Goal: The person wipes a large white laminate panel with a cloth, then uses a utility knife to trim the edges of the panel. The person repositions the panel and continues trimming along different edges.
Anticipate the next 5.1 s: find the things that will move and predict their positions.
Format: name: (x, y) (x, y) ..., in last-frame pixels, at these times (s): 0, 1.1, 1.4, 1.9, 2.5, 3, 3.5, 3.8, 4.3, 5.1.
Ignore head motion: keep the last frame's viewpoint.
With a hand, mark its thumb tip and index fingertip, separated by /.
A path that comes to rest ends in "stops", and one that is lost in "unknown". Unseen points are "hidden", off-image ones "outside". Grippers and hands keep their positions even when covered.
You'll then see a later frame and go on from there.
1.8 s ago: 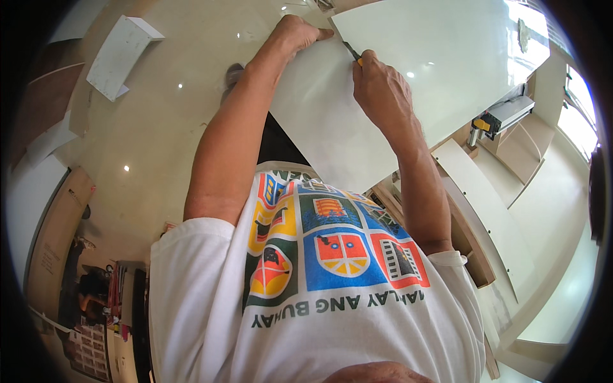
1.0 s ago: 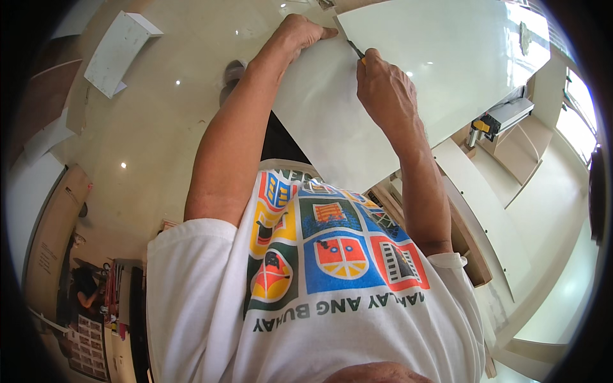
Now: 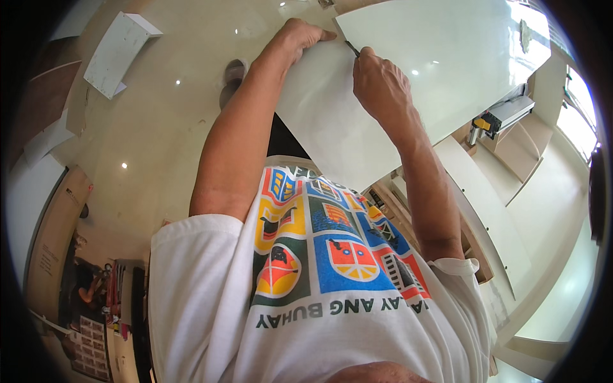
yellow and black utility knife: (356, 53) (357, 56) (352, 55) (372, 60) (399, 160) (402, 143) (401, 130) (422, 144) (400, 30) (383, 10)
large white laminate panel: (416, 76) (417, 79) (415, 78) (442, 62) (457, 63) (455, 51) (458, 39) (452, 40) (435, 40) (433, 38)
left hand: (338, 38)/(325, 39) (339, 45)/(330, 46) (335, 41)/(323, 40) (314, 26)/(303, 20) (339, 25)/(339, 17) outside outside outside outside outside/(335, 1)
right hand: (370, 71)/(368, 73) (369, 75)/(367, 75) (363, 69)/(361, 71) (367, 68)/(375, 72) (401, 144)/(393, 149) (404, 126)/(397, 130) (404, 113)/(397, 121) (427, 127)/(422, 139) (397, 34)/(397, 35) (384, 14)/(391, 24)

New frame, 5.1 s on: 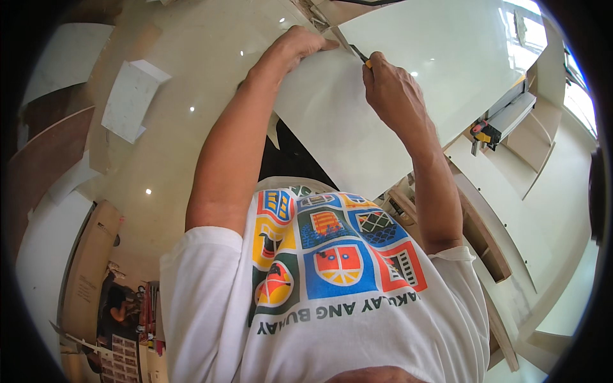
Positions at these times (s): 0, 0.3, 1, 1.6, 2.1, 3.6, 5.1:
yellow and black utility knife: (368, 63) (368, 67) (360, 62) (355, 58) (366, 68) (356, 64) (360, 71)
left hand: (339, 46)/(325, 49) (341, 48)/(326, 49) (337, 46)/(329, 47) (337, 49)/(331, 50) (342, 51)/(334, 52) (339, 58)/(330, 61) (339, 61)/(331, 59)
right hand: (369, 70)/(377, 77) (377, 78)/(379, 82) (373, 77)/(373, 80) (369, 74)/(368, 75) (370, 72)/(374, 76) (369, 78)/(369, 82) (374, 87)/(376, 91)

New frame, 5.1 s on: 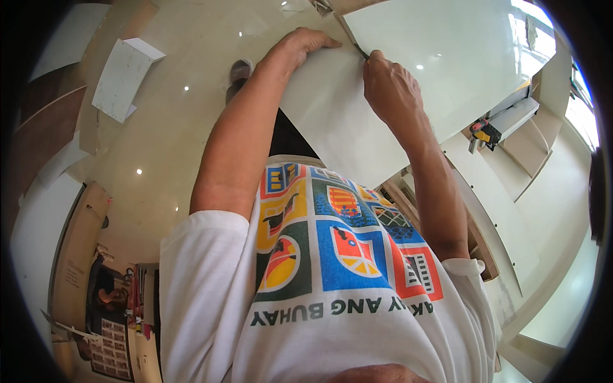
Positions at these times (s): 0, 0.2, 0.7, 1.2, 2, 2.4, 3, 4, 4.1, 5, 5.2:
yellow and black utility knife: (365, 56) (368, 58) (378, 69) (372, 64) (380, 75) (374, 69) (383, 79) stops
right hand: (378, 73)/(379, 78) (379, 72)/(381, 77) (381, 72)/(388, 82) (381, 76)/(382, 82) (382, 81)/(389, 91) (381, 82)/(384, 87) (386, 84)/(392, 93) (387, 83)/(395, 93) (386, 85)/(393, 94) (389, 88)/(393, 96) (389, 90)/(392, 98)

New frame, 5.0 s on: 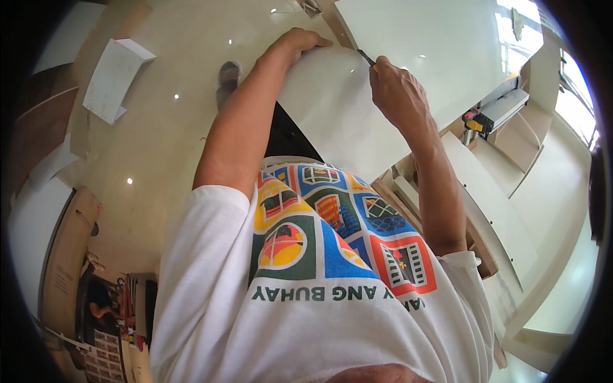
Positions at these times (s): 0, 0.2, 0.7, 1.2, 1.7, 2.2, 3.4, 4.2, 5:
yellow and black utility knife: (374, 66) (371, 67) (374, 67) (370, 70) (374, 78) (413, 107) (396, 102) (401, 92) (389, 93)
large white laminate panel: (418, 64) (418, 66) (419, 66) (419, 68) (419, 70) (409, 65) (429, 85) (425, 78) (430, 74)
left hand: (331, 45)/(323, 48) (331, 45)/(323, 48) (331, 45)/(322, 47) (329, 50)/(320, 53) (329, 53)/(321, 56) (324, 48)/(315, 51) (342, 61)/(315, 34) (339, 52)/(315, 56) (338, 47)/(311, 58)
right hand: (378, 71)/(383, 80) (378, 74)/(382, 83) (381, 77)/(384, 84) (375, 78)/(379, 86) (378, 83)/(384, 91) (391, 102)/(406, 111) (388, 100)/(391, 105) (393, 89)/(399, 98) (391, 99)/(397, 106)

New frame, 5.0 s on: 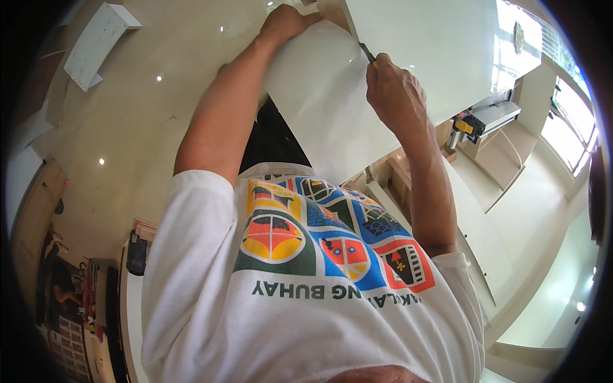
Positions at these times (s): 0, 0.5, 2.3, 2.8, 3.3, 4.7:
yellow and black utility knife: (374, 62) (367, 58) (383, 46) (375, 58) (366, 55) (367, 64)
large white laminate panel: (421, 59) (422, 59) (435, 59) (430, 57) stops
left hand: (323, 20)/(293, 30) (322, 21)/(295, 32) (329, 41)/(304, 46) (323, 35)/(300, 41) (319, 41)/(296, 47) (317, 44)/(297, 49)
right hand: (374, 69)/(381, 79) (369, 69)/(376, 78) (384, 52)/(389, 60) (377, 67)/(382, 74) (374, 68)/(377, 74) (372, 73)/(377, 81)

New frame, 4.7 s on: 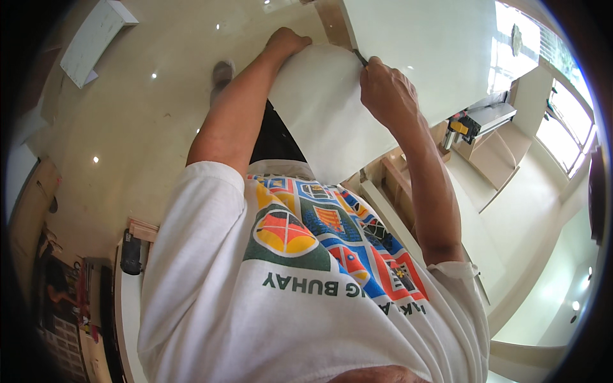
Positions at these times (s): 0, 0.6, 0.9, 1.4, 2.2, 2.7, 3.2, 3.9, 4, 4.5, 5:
yellow and black utility knife: (365, 63) (366, 71) (371, 79) (371, 81) (367, 82) (368, 88) (370, 92) (376, 108) (377, 106) (379, 110) (380, 119)
large white laminate panel: (423, 59) (422, 60) (424, 63) (423, 63) (422, 67) (421, 70) (421, 72) (420, 71) (422, 71) (424, 75) (425, 75)
left hand: (314, 43)/(294, 47) (311, 43)/(292, 50) (310, 47)/(294, 50) (308, 42)/(292, 48) (306, 45)/(291, 49) (303, 46)/(288, 50) (303, 49)/(289, 56) (301, 52)/(288, 59) (299, 50)/(287, 57) (299, 53)/(288, 61) (296, 56)/(286, 65)
right hand: (370, 73)/(374, 81) (373, 83)/(375, 88) (376, 90)/(380, 96) (375, 92)/(380, 100) (372, 93)/(376, 99) (372, 98)/(376, 104) (372, 101)/(378, 108) (377, 109)/(384, 117) (375, 112)/(384, 120) (379, 118)/(385, 124) (378, 124)/(386, 133)

